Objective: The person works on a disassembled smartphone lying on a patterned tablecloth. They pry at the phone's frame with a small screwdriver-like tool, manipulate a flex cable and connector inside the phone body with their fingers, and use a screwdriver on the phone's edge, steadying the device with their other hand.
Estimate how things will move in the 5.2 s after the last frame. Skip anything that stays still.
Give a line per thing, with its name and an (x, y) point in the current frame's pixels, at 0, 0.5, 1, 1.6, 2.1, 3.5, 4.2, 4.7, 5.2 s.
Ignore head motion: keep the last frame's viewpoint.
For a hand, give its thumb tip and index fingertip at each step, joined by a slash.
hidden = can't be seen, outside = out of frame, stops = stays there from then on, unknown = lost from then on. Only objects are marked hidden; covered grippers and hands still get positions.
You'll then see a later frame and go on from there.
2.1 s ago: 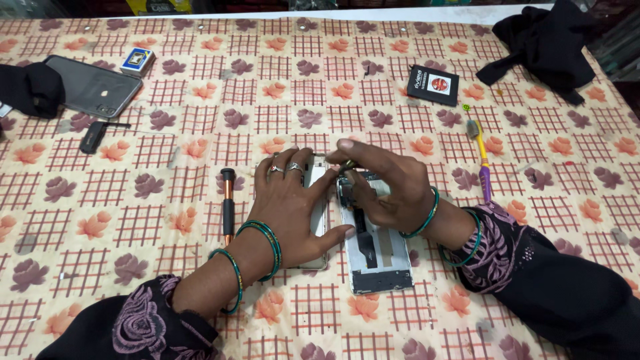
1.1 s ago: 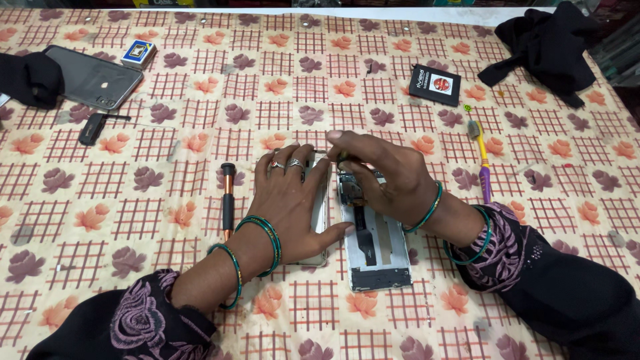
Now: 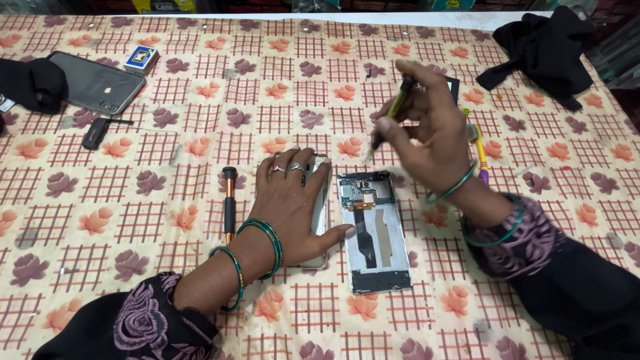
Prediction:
black and green precision screwdriver: (391, 116) (388, 155) (378, 149) (377, 153) (405, 160) (401, 180) (472, 176) (441, 214) (386, 333)
opened smartphone body with exposed circuit board: (374, 231) (374, 231) (369, 226) (365, 224) (362, 224) stops
white and silver phone back cover: (313, 212) (313, 212) (313, 212) (303, 208) (296, 204) (290, 200) stops
left hand: (348, 231)/(321, 163) (345, 231)/(331, 168) (341, 223)/(332, 169) (336, 222)/(326, 165) (336, 276)/(323, 161) (335, 290)/(321, 159) (337, 292)/(325, 161) (341, 272)/(325, 161) (348, 273)/(330, 162)
right hand: (386, 123)/(402, 71) (407, 207)/(384, 169) (391, 198)/(371, 164) (388, 194)/(368, 166) (393, 213)/(385, 166) (395, 270)/(390, 187) (490, 147)/(452, 184) (434, 241)/(432, 198) (416, 348)/(411, 346)

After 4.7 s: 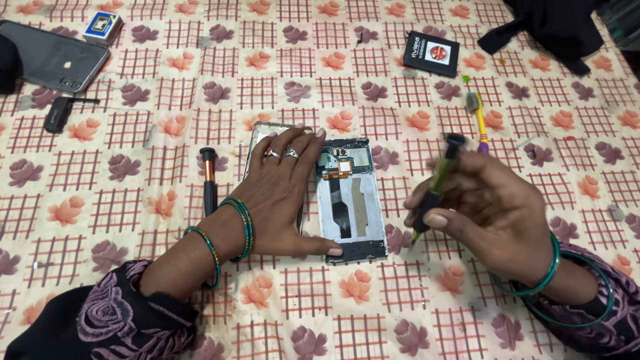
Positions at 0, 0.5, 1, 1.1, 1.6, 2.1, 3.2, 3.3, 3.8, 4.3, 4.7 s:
black and green precision screwdriver: (436, 190) (380, 311) (380, 297) (379, 297) (377, 295) (375, 292) (375, 292) (379, 297) stops
right hand: (429, 218)/(427, 173) (410, 324)/(404, 322) (407, 322)/(400, 317) (406, 324)/(400, 316) (403, 324)/(393, 317) (402, 324)/(394, 315) (400, 321)/(393, 315) (402, 321)/(392, 316) (403, 318)/(392, 316) stops

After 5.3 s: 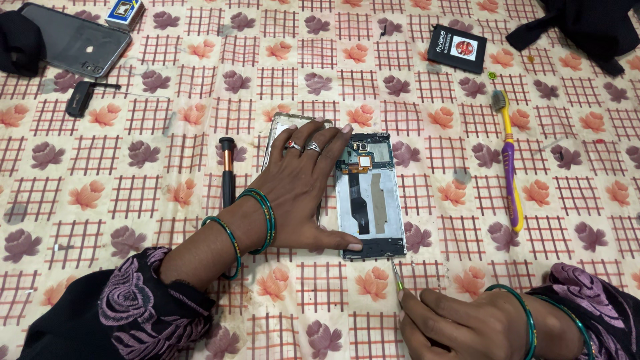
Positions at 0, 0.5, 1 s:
right hand: (416, 315)/(409, 313) (416, 317)/(405, 312) (423, 331)/(409, 316)

